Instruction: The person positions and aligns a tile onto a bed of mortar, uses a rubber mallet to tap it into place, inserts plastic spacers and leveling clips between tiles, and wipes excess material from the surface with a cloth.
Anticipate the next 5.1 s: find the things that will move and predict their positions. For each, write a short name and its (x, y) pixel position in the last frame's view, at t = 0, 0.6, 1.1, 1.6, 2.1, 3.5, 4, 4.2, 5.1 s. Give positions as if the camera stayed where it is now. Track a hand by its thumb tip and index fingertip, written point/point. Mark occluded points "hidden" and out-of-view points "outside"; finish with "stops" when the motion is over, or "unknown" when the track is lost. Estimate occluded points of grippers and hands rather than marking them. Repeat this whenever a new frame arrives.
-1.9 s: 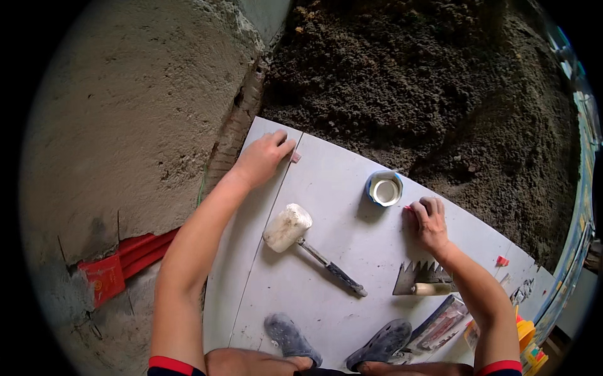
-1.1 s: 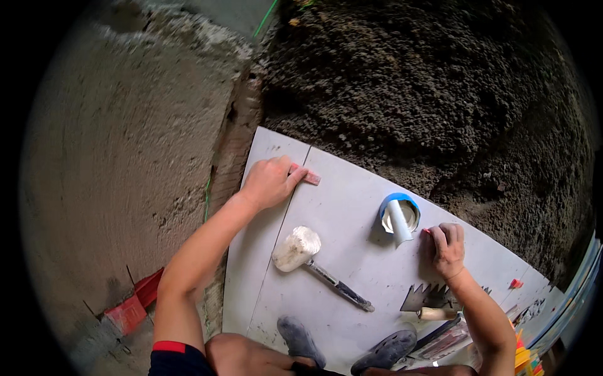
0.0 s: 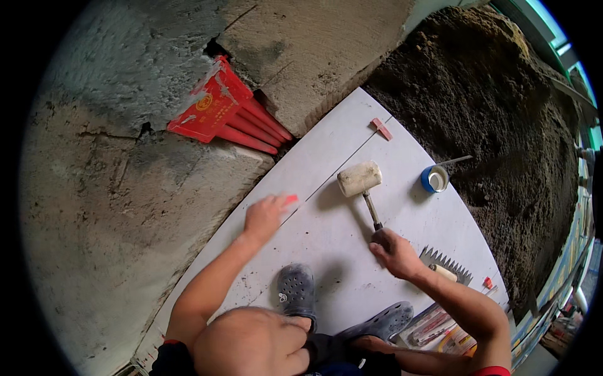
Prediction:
red leveling wedge: (288, 200) (301, 210) (288, 199) (297, 206) (302, 209) stops
left hand: (291, 213)/(292, 203) (298, 206)/(295, 206) (273, 201)/(276, 193) (285, 205)/(293, 199) (305, 210)/(284, 203) (308, 143)/(292, 148) (307, 148)/(285, 145) (312, 153)/(291, 147) (304, 189)/(289, 165)
right hand: (373, 246)/(376, 242) (379, 266)/(383, 263) (381, 265)/(383, 261) (386, 256)/(388, 255) (401, 223)/(413, 198) (445, 307)/(444, 299) (459, 277)/(454, 270) (455, 270)/(449, 263) (436, 274)/(432, 270)

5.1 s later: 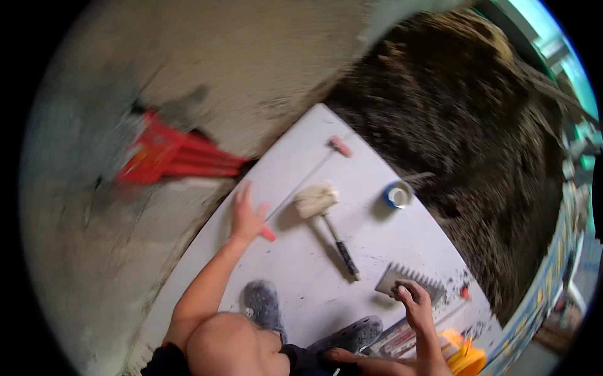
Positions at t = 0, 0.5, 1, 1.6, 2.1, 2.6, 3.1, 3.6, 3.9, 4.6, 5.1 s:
red leveling wedge: hidden hidden hidden hidden hidden (487, 369) (343, 302) (215, 334) (207, 302) (205, 272) (206, 275)
red leveling wedge: hidden hidden hidden hidden hidden hidden hidden hidden (220, 313) (205, 303) (188, 295)
left hand: (265, 206)/(250, 183) (249, 267)/(224, 252) (242, 255)/(221, 236) (220, 247)/(214, 231) (208, 243)/(204, 228) (209, 259)/(207, 244) (243, 350)/(244, 338) (208, 330)/(217, 313) (221, 316)/(217, 303) (213, 313)/(204, 302) (193, 298)/(188, 298)
right hand: (400, 288)/(398, 284) (376, 253)/(372, 244) (414, 280)/(410, 274) (468, 375)/(470, 375) (444, 371)/(453, 368) (487, 369)/(495, 361) (346, 299)/(340, 278) (213, 331)/(211, 320) (208, 301)/(213, 296) (202, 265)/(203, 258) (205, 273)/(201, 256)

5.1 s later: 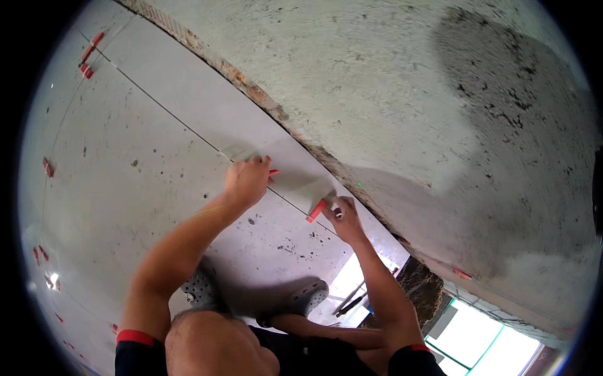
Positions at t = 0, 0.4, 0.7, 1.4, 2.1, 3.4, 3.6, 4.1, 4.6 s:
red leveling wedge: (317, 211) (316, 215) (311, 222) stops
red leveling wedge: (272, 173) (277, 173) (277, 172) (247, 200) (238, 153) (235, 153) (237, 146) (234, 157) (224, 154)
left hand: (271, 184)/(262, 168) (271, 189)/(264, 169) (272, 187)/(263, 169) (248, 218)/(241, 196) (202, 127)/(184, 109) (202, 123)/(185, 105) (201, 125)/(185, 107) (205, 124)/(188, 108) (191, 104)/(189, 111)
right hand: (321, 210)/(332, 199) (309, 226)/(330, 209) (313, 221)/(326, 214) (243, 201)/(246, 204) (261, 155)/(247, 144) (253, 149)/(234, 143) (238, 148)/(252, 119) (233, 160)/(254, 145) (213, 146)/(229, 133)

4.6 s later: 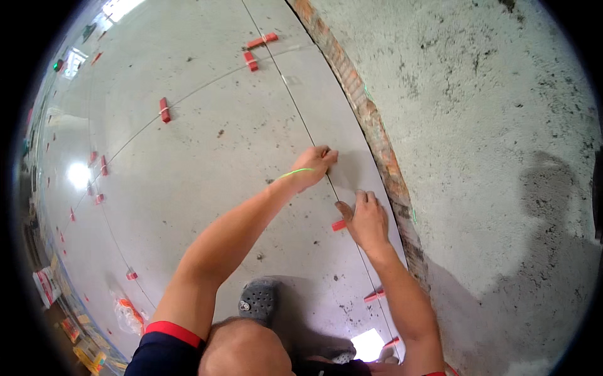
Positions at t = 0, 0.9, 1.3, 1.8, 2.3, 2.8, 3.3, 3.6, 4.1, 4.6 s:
red leveling wedge: hidden (295, 79) (288, 78) (293, 74) (284, 82) stops
left hand: (339, 163)/(331, 165) (306, 147)/(302, 117) (310, 147)/(305, 116) unknown
right hand: (339, 206)/(354, 201) (319, 88)/(312, 82) (316, 83)/(305, 77) (285, 89)/(323, 83) (289, 87)/(311, 90) (330, 221)/(339, 221) outside outside outside outside

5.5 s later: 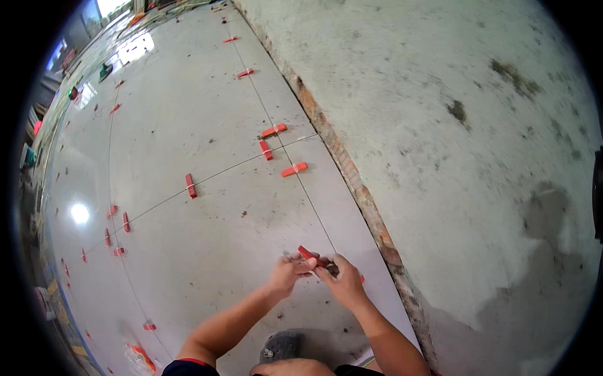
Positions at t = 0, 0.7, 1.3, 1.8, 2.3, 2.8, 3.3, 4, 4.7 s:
red leveling wedge: (310, 256) (310, 150) (313, 155) (306, 147) (306, 143) (303, 137) (303, 137) hidden hidden
left hand: (313, 258)/(316, 257) (245, 169)/(230, 152) (257, 178)/(240, 161) (248, 174)/(233, 155) (249, 171)/(233, 153) (240, 167)/(232, 150) (251, 162)/(243, 149) (338, 308)/(341, 286) (378, 348)/(399, 329)
right hand: (319, 267)/(323, 260) (311, 161)/(320, 162) (318, 167)/(326, 168) (310, 142)/(314, 167) (309, 148)/(318, 168) (328, 233)/(331, 245) (395, 366)/(394, 365) outside outside

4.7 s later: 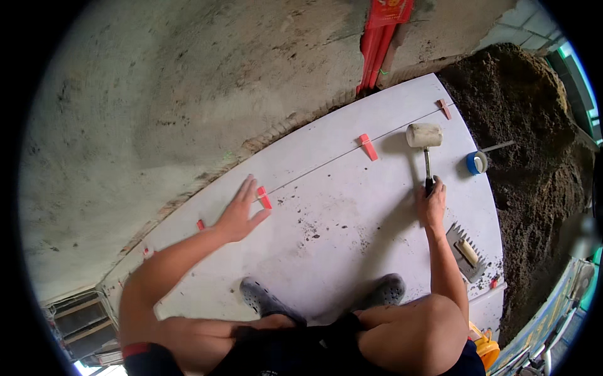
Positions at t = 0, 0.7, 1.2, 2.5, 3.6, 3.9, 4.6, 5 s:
white rubber mallet: (427, 156) (329, 188) (295, 178) (295, 178) (295, 178) (295, 178) (297, 182) (293, 186)
notched trowel with wooden handle: (465, 252) (465, 252) (465, 252) (468, 295) (471, 245) (473, 236) (465, 246) (467, 249)
left hand: (267, 212)/(252, 180) (287, 232)/(264, 219) (353, 238)/(331, 223) (487, 228)/(477, 211) (414, 161)/(407, 126) (387, 154)/(368, 131) (297, 176)/(276, 166) (295, 195)/(295, 208)
right hand: (423, 186)/(435, 177) (330, 227)/(336, 216) (333, 215)/(332, 208) (473, 294)/(477, 296) (479, 231)/(482, 236) (478, 230)/(482, 234) (475, 238)/(474, 244) (477, 244)/(478, 247)

